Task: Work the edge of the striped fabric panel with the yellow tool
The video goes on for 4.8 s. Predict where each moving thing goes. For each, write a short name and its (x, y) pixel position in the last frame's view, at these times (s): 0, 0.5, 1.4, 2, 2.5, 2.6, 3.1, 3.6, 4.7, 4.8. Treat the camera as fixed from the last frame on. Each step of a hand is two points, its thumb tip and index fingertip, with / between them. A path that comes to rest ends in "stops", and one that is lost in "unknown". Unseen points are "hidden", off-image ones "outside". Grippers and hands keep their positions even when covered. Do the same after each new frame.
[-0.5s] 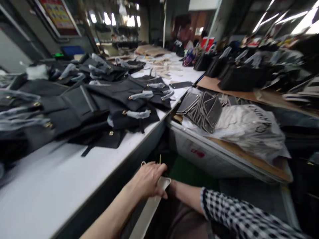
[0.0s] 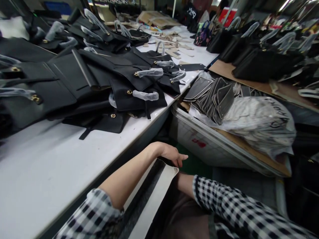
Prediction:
black bag with white striped panel: (145, 204) (144, 198) (147, 197) (145, 193) (145, 192) (145, 192) (142, 192) (135, 203) (141, 202) (141, 199)
yellow forked tool: hidden (180, 149) (188, 179) (184, 180) (181, 181) (181, 180) (177, 181) (171, 184) hidden hidden
left hand: (190, 158)/(181, 168) (180, 172)/(180, 169) (175, 172)/(181, 161) (173, 170)/(181, 161) (171, 171)/(180, 164) (171, 171)/(179, 165) (168, 170)/(178, 165) (150, 144)/(152, 140) (147, 155)/(154, 156) (146, 154)/(154, 156)
right hand: (166, 165)/(167, 164) (176, 154)/(179, 154) (181, 171)/(189, 183) (177, 172)/(181, 182) (174, 172)/(180, 184) (174, 172)/(180, 185) (170, 170)/(178, 186) (167, 170)/(169, 192) unknown

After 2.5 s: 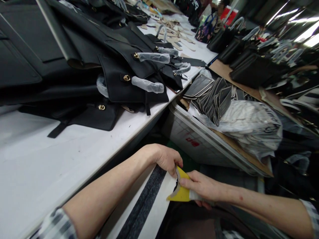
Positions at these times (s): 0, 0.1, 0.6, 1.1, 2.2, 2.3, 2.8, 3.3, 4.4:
black bag with white striped panel: (142, 207) (142, 206) (140, 208) (133, 229) (140, 225) (140, 222) (147, 215) (141, 227) (140, 233)
yellow forked tool: (185, 190) (185, 190) (180, 191) (174, 195) hidden hidden (140, 156) (151, 148) (158, 148)
left hand: (175, 180)/(182, 170) (175, 180)/(182, 171) (172, 178)/(181, 172) (153, 148)/(153, 142) (149, 162)/(155, 161) (148, 161)/(154, 161) (149, 161)/(154, 170) (153, 164)/(153, 172) (155, 161)/(150, 168)
right hand: (178, 180)/(183, 193) (178, 180)/(183, 194) (174, 178)/(180, 196) (170, 178)/(171, 204) unknown

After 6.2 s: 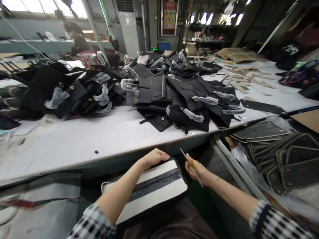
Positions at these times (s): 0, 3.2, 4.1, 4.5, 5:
black bag with white striped panel: (149, 187) (143, 188) (143, 191) (145, 189) (147, 188)
yellow forked tool: (192, 167) (106, 173) (113, 174) (120, 175) (142, 153)
left hand: (170, 157)/(171, 158) (93, 188)/(104, 183) (104, 194)/(107, 197) (89, 191)/(109, 183) (107, 179)/(115, 179)
right hand: (186, 151)/(187, 168) (88, 194)/(103, 181) (90, 191)/(109, 179) (98, 184)/(118, 178) (124, 149)/(137, 152)

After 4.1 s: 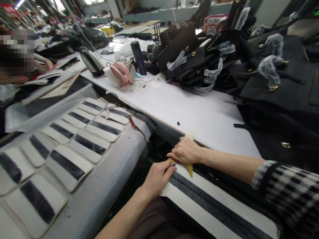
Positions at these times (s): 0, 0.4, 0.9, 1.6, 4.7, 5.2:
black bag with white striped panel: (214, 210) (218, 211) (218, 211) (214, 211) (223, 209) (226, 214)
yellow forked tool: (185, 157) (191, 164) (223, 165) (187, 155) (153, 208) (155, 210)
left hand: (175, 167)/(174, 170) (168, 154)/(179, 160) (183, 158)/(184, 161) (180, 161)/(184, 157) (165, 153)/(177, 151) (179, 167)/(186, 158)
right hand: (167, 154)/(178, 156) (175, 155)/(184, 161) (210, 145)/(212, 155) (183, 161)/(181, 157) (158, 193)/(152, 189) (161, 195)/(153, 194)

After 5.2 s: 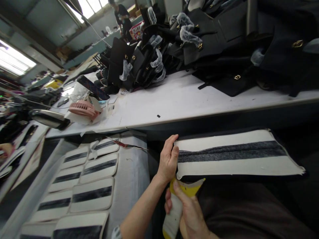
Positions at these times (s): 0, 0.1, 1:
yellow forked tool: (179, 199) (180, 201) (187, 200)

